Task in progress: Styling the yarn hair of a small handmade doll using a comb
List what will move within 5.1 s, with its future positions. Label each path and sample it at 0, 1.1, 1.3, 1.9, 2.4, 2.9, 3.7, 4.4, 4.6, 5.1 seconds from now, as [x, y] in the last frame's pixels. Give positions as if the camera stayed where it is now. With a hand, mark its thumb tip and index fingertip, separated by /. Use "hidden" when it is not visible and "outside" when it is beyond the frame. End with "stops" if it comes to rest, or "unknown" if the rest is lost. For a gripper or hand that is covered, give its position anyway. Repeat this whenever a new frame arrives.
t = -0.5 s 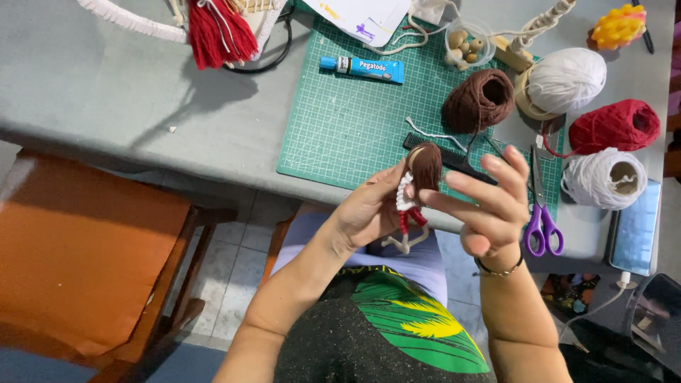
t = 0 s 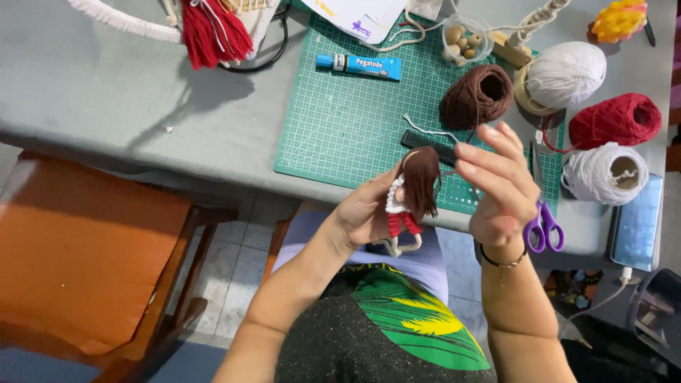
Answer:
small doll with brown yarn hair: [411, 197] [385, 201] [384, 200] [390, 205] [391, 202] [390, 205] [384, 197] [392, 202] [394, 204] [398, 207]
black tail comb: [444, 155] [448, 161] [442, 156] [464, 165] [460, 205] [476, 168] [476, 168] [440, 161] stops
left hand: [396, 174]/[424, 177] [382, 173]/[394, 192] [381, 175]/[394, 189] [385, 182]/[413, 189] [387, 178]/[402, 183] [386, 181]/[390, 197] [378, 174]/[386, 186] [381, 180]/[411, 192] [387, 181]/[416, 194] [386, 184]/[419, 194]
right hand: [516, 240]/[451, 168] [444, 159]/[445, 149] [445, 156]/[445, 147] [481, 159]/[470, 149] [482, 200]/[450, 198] [499, 165]/[484, 156] [492, 175]/[485, 172] [416, 177]/[428, 173] [424, 180]/[428, 182] [427, 186]/[431, 187]

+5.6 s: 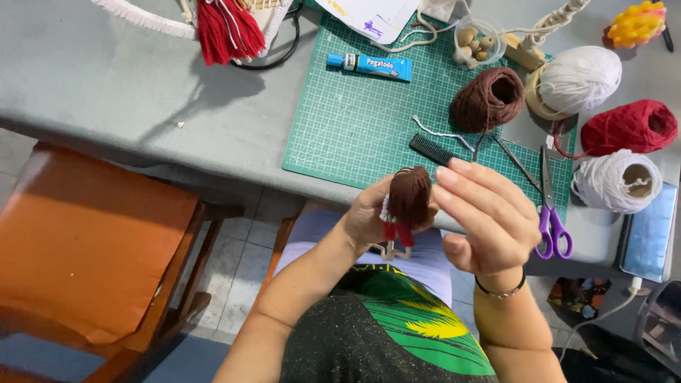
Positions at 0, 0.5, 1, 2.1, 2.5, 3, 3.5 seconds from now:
small doll with brown yarn hair: [404, 207] [408, 210] [409, 214] [400, 195] [403, 198] [407, 197] [423, 164]
left hand: [398, 180]/[426, 188] [413, 180]/[410, 206] [410, 188]/[428, 199] [401, 167]/[413, 183] [405, 169]/[414, 183] [404, 165]/[435, 175] [414, 161]/[409, 179]
right hand: [454, 244]/[439, 191] [481, 310]/[442, 253] [424, 182]/[419, 179] [421, 272]/[407, 210] [428, 267]/[408, 191] [437, 264]/[417, 192] [458, 209]/[483, 131]

